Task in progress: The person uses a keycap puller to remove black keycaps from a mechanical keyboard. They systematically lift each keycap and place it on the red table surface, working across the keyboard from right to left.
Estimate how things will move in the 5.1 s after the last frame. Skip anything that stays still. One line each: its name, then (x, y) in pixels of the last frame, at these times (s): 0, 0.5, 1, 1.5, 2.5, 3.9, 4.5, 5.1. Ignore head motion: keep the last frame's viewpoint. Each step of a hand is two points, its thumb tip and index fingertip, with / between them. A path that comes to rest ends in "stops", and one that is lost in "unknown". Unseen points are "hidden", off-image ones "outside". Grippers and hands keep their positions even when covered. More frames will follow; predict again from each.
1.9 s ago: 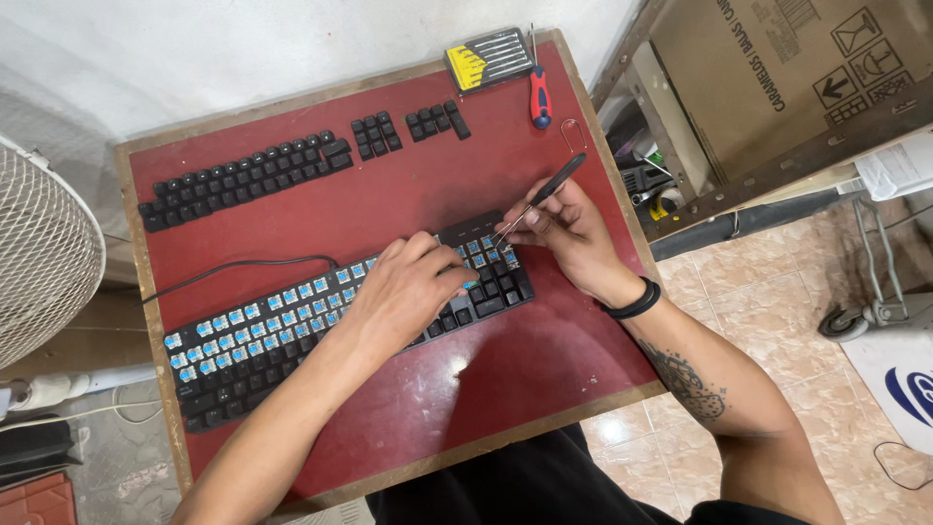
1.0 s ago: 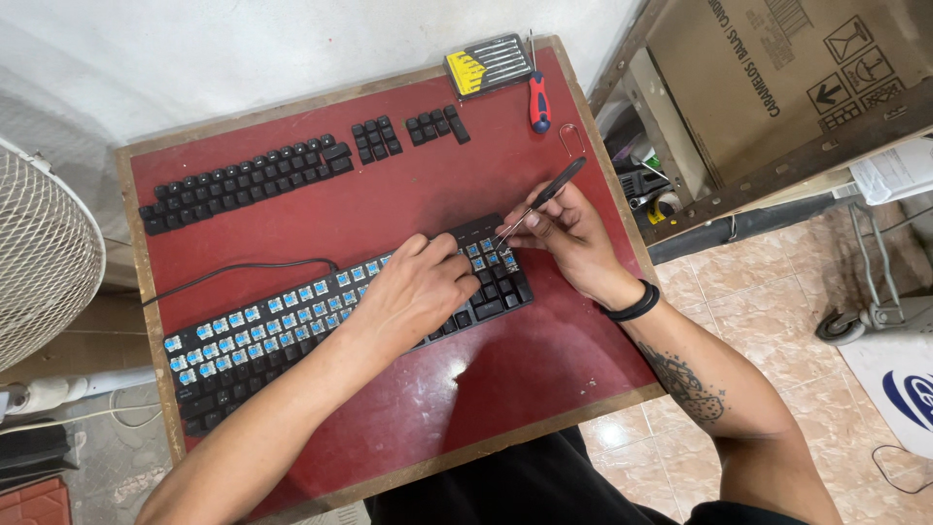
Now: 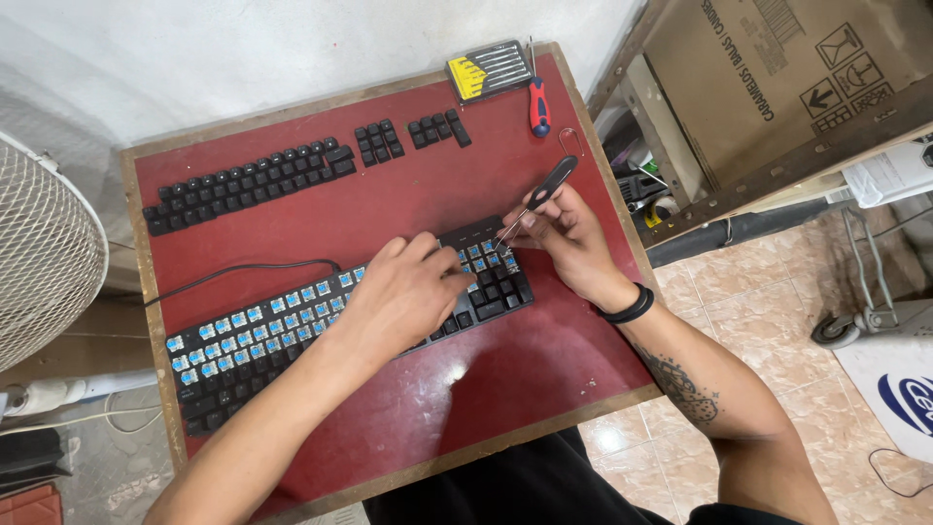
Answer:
black wire keycap puller: (538, 198) (530, 204) (539, 198) (552, 187) (551, 188) (497, 269) (520, 228) (534, 226)
black keycap: (500, 248) (493, 261) (473, 251) (425, 171) (426, 150) stops
left hand: (454, 282)/(450, 290) (486, 260)/(489, 250) (469, 246)/(463, 244) (419, 181)/(417, 169) (424, 163)/(415, 160) (454, 294)/(461, 288) (481, 291)/(475, 262) (487, 277)/(476, 264)
right hand: (525, 217)/(525, 200) (518, 227)/(515, 210) (528, 216)/(526, 201) (543, 203)/(543, 186) (541, 206)/(541, 183) (488, 273)/(480, 269) (517, 238)/(510, 225) (529, 234)/(526, 219)

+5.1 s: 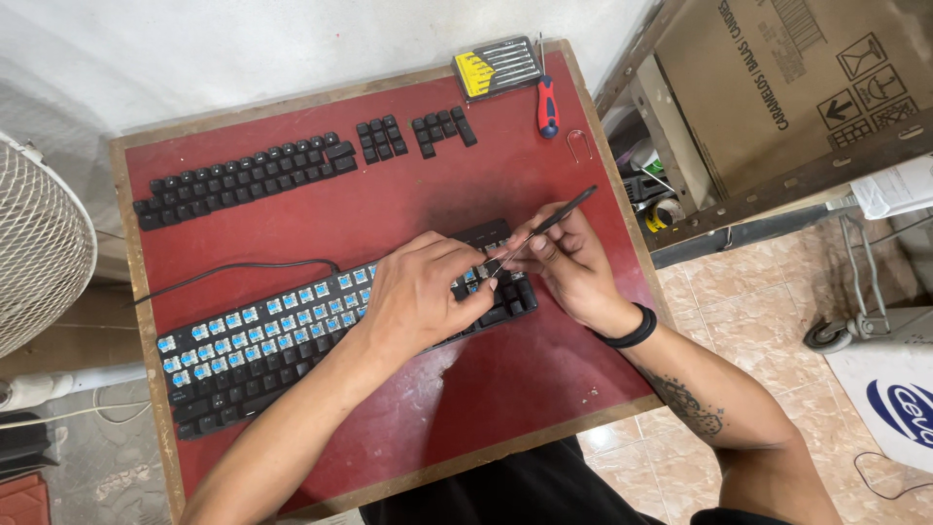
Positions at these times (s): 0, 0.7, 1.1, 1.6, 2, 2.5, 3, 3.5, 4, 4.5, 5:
black wire keycap puller: (541, 229) (552, 228) (572, 202) (571, 198) (570, 199) (570, 199) (557, 199) (540, 204) (556, 193) (567, 187) (566, 185)
black keycap: (494, 268) (498, 269) (522, 236) (519, 235) (520, 236) (519, 236) (511, 233) (507, 259) (495, 245) (450, 184) (446, 151)
left hand: (493, 281)/(481, 267) (491, 282)/(476, 276) (480, 286)/(482, 274) (472, 286)/(478, 278) (483, 271)/(474, 282) (482, 266)/(475, 278) (485, 278)/(479, 249) (515, 263)/(509, 250) (493, 252)/(490, 240) (438, 182)/(433, 185) (442, 157)/(440, 150)
right hand: (536, 237)/(533, 221) (545, 236)/(543, 222) (570, 208)/(572, 194) (561, 209)/(562, 193) (559, 210)/(559, 194) (560, 208)/(561, 192) (547, 212)/(546, 200) (533, 221)/(534, 202) (548, 209)/(548, 193) (558, 201)/(559, 185) (556, 201)/(559, 184)

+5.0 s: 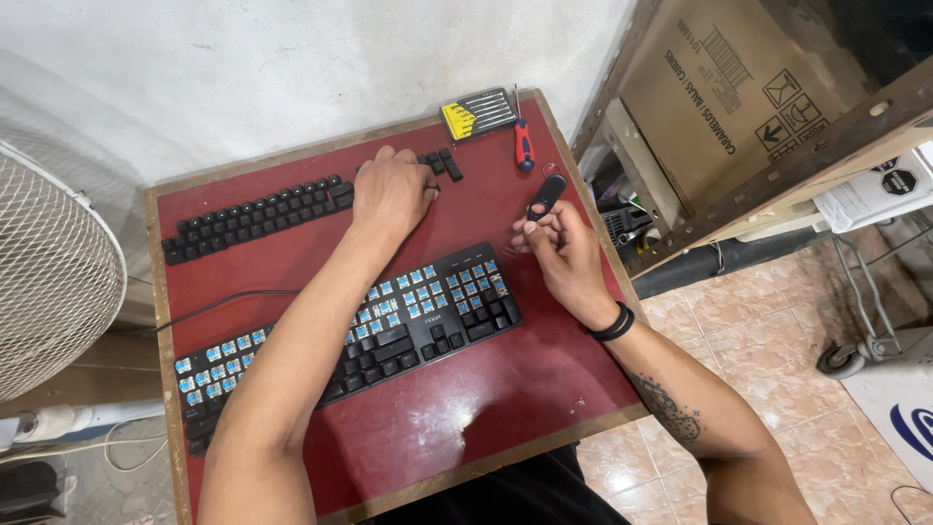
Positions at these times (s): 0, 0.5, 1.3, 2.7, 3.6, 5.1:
black wire keycap puller: (536, 210) (538, 211) (485, 279) (496, 248) (498, 239) (539, 205)
black keycap: hidden hidden hidden (471, 282) (472, 268) (440, 221)
left hand: (430, 193)/(427, 187) (429, 195)/(425, 185) (461, 310)/(461, 300) (478, 300)/(469, 284) (468, 274)/(470, 280) (435, 232)/(433, 218)
right hand: (528, 224)/(530, 210) (531, 223)/(532, 209) (489, 287)/(482, 277) (487, 267)/(486, 264) (490, 261)/(482, 256) (526, 229)/(516, 223)

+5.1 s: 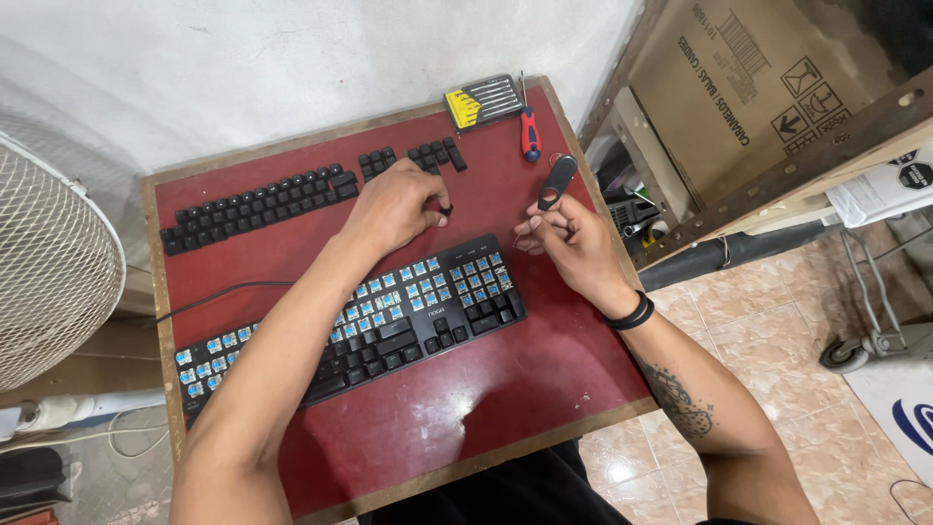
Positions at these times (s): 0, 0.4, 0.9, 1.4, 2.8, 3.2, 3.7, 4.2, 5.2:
black wire keycap puller: (548, 195) (549, 196) (551, 196) (551, 196) (477, 302) (474, 312) (501, 267) (518, 269) (536, 239)
black keycap: (446, 211) (448, 208) (448, 172) stops
black keycap: hidden hidden hidden hidden hidden hidden (462, 301) (470, 298) (491, 265)
left hand: (441, 222)/(439, 208) (442, 215)/(436, 209) (453, 180)/(445, 173) (449, 175)/(442, 167) (448, 327)/(445, 313) (444, 319)/(444, 316) (459, 321)/(454, 295) (468, 310)/(460, 296) (466, 321)/(463, 321)
right hand: (534, 221)/(525, 214) (534, 221)/(526, 214) (537, 221)/(529, 214) (537, 220)/(529, 214) (469, 307)/(463, 299) (471, 312)/(459, 311) (488, 279)/(483, 273) (492, 289)/(493, 282) (514, 252)/(513, 247)

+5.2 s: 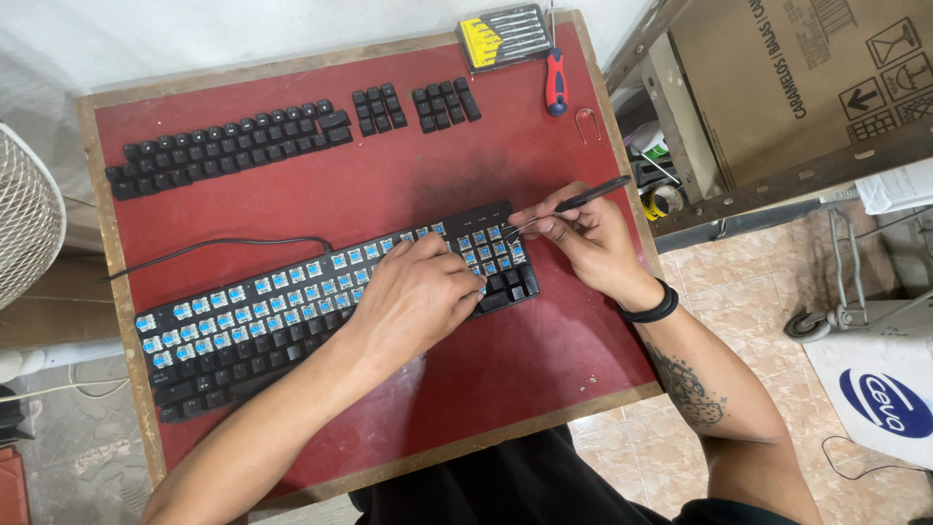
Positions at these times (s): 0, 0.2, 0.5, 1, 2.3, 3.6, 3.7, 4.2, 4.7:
black wire keycap puller: (566, 206) (565, 206) (565, 206) (555, 209) (548, 208) (567, 188) (567, 186) (527, 245) (506, 272)
black keycap: (512, 232) (513, 234) (512, 235) (503, 239) (508, 241) (437, 141) stops
left hand: (478, 291)/(474, 290) (476, 288)/(468, 291) (479, 288)/(467, 293) (479, 284)/(470, 282) (505, 260)/(502, 244) (430, 148)/(431, 138) (429, 148)/(430, 138) (466, 254)/(467, 244) (463, 283)/(469, 273)
right hand: (539, 219)/(538, 212) (539, 219)/(538, 214) (538, 219)/(537, 215) (529, 224)/(527, 219) (519, 226)/(519, 212) (540, 205)/(540, 192) (540, 205)/(539, 193) (518, 250)/(508, 240) (501, 282)/(490, 272)

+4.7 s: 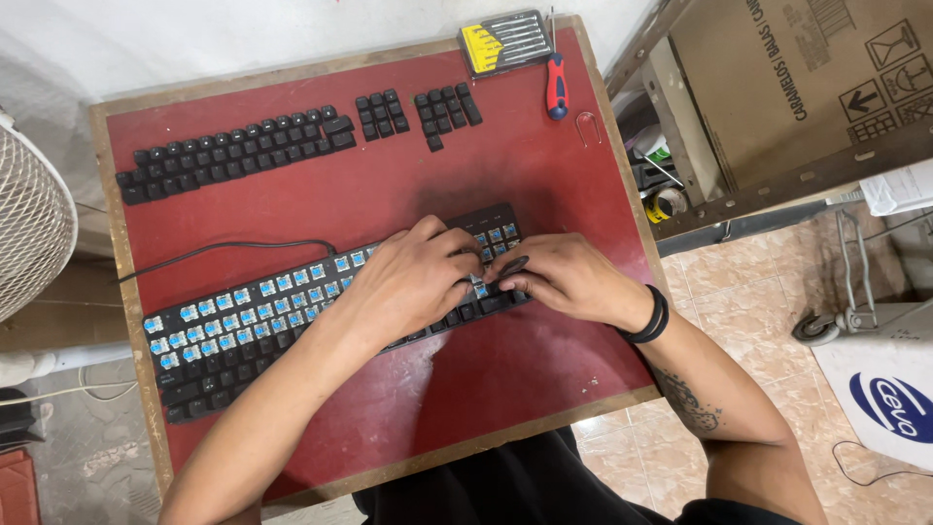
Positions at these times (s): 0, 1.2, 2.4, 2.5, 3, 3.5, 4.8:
black wire keycap puller: (504, 273) (527, 226) (548, 200) (566, 189) (562, 186) stops
black keycap: hidden (501, 275) (481, 251) (465, 240) (460, 157) (453, 149) (447, 133)
left hand: (463, 284)/(469, 275) (499, 280)/(494, 266) (480, 249)/(470, 255) (466, 228)/(454, 244) (450, 159)/(441, 173) (450, 152)/(437, 158) (430, 145)/(418, 144)
right hand: (500, 283)/(489, 273) (519, 245)/(518, 235) (532, 221)/(530, 211) (544, 211)/(542, 201) stops

